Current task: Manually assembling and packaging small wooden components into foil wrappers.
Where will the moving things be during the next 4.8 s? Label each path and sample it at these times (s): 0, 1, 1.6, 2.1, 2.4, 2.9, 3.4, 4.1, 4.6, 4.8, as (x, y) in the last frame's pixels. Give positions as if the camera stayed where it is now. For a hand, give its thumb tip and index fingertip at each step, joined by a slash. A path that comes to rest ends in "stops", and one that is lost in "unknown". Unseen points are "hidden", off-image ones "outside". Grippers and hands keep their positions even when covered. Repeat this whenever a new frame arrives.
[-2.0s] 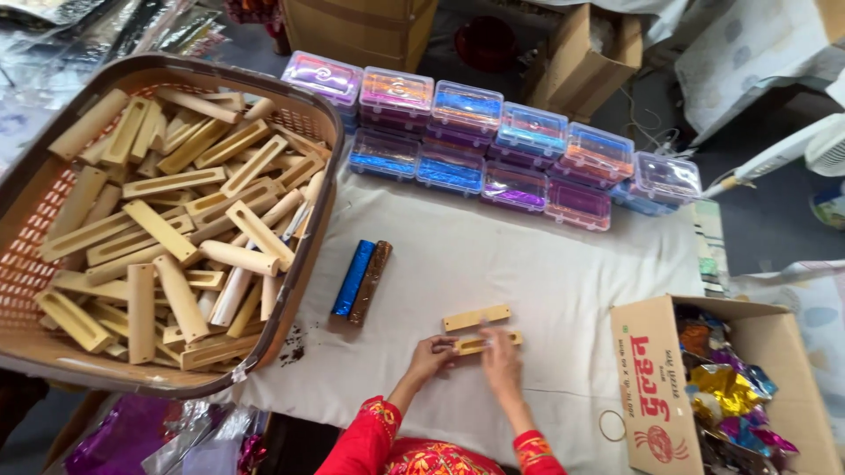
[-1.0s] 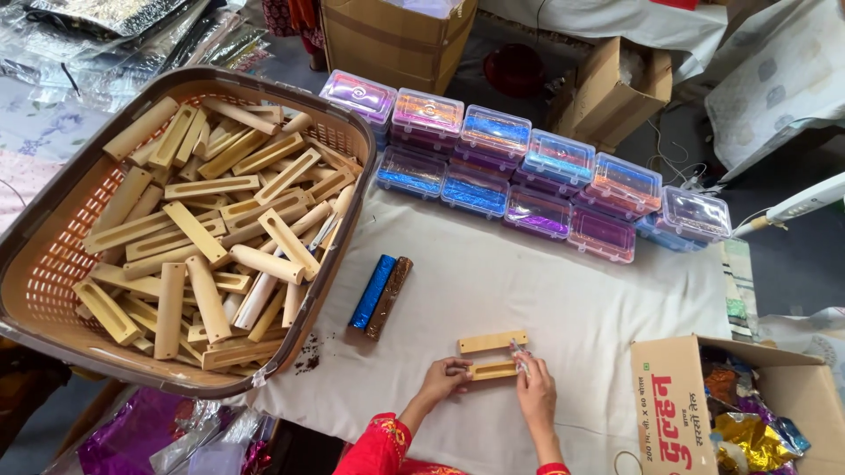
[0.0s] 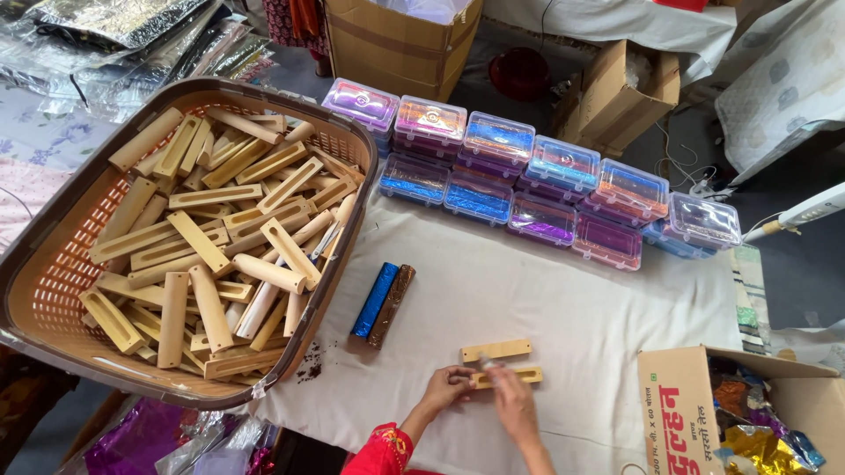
small glue tube: (488, 365) (481, 371) (509, 363) (491, 365) (496, 365) (483, 388) (493, 383) (534, 378) (498, 370) (500, 378)
left hand: (474, 381)/(475, 371) (472, 382)/(474, 372) (469, 382)/(471, 370) (466, 379)/(467, 368) (477, 381)/(479, 369) (475, 391)/(477, 380) (480, 385)/(481, 374) (484, 401)/(481, 379) (470, 385)/(473, 392) (470, 388)/(474, 393)
right hand: (497, 384)/(492, 368) (494, 390)/(488, 370) (510, 378)/(502, 365) (505, 382)/(496, 362) (497, 385)/(502, 366) (486, 397)/(489, 383) (495, 388)/(499, 379) (529, 383)/(534, 375) (506, 399)/(501, 380) (511, 404)/(500, 380)

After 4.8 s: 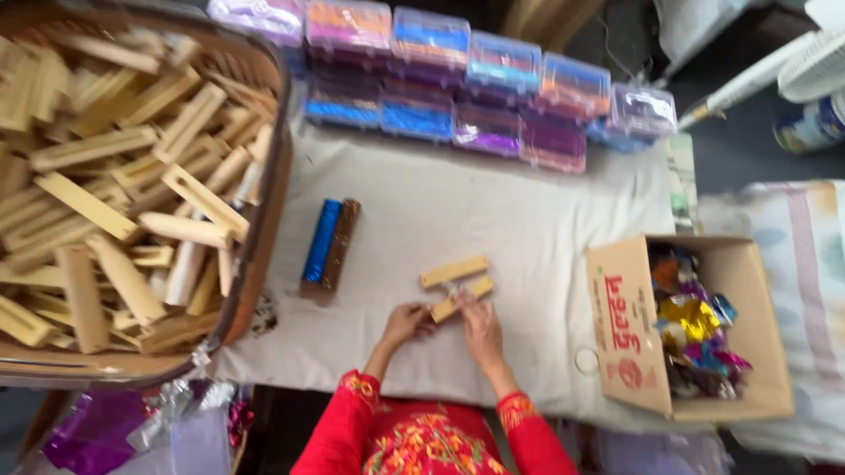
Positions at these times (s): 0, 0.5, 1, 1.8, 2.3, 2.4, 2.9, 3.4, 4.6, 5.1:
slotted wooden piece: (461, 300) (459, 294) (453, 299) (449, 290) (456, 298) (452, 295) (456, 298) (463, 290) (431, 232) (431, 232)
small glue tube: (454, 292) (449, 288) (475, 273) (479, 277) (483, 273) (479, 271) (477, 277) (446, 282) (497, 283) (492, 289)
left hand: (428, 305)/(433, 309) (434, 312)/(433, 303) (433, 317)/(427, 307) (429, 301)/(428, 289) (435, 309)/(429, 299) (435, 306)/(429, 295) (435, 306)/(427, 286) (436, 303)/(427, 285) (424, 265)/(418, 244) (432, 288)/(431, 279)
right hand: (467, 313)/(455, 294) (463, 316)/(448, 289) (482, 297)/(476, 271) (477, 299)/(477, 277) (477, 290)/(478, 279) (473, 293)/(475, 273) (481, 292)/(481, 282) (456, 298)/(454, 285) (494, 307)/(497, 287) (496, 304)/(496, 291)

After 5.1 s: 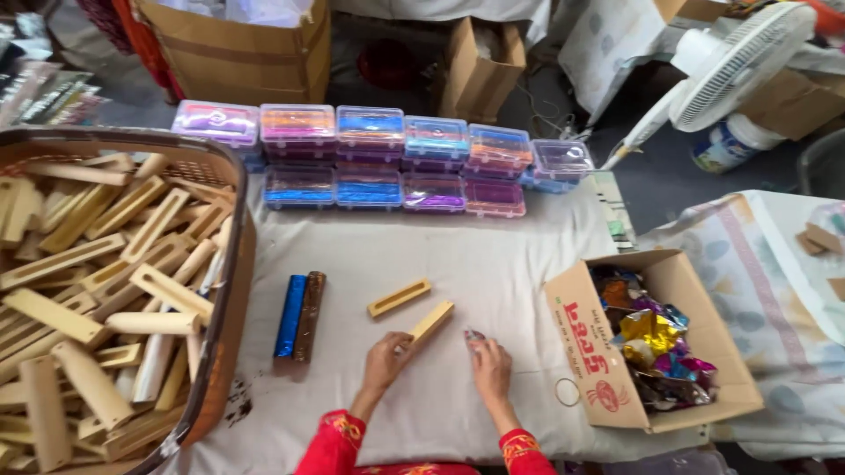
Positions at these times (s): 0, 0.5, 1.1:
slotted wooden piece: (425, 327) (436, 342) (435, 346)
small glue tube: (470, 338) (441, 322) (448, 329)
right hand: (476, 353)/(474, 339) (457, 351)/(440, 328) (448, 342)/(444, 333)

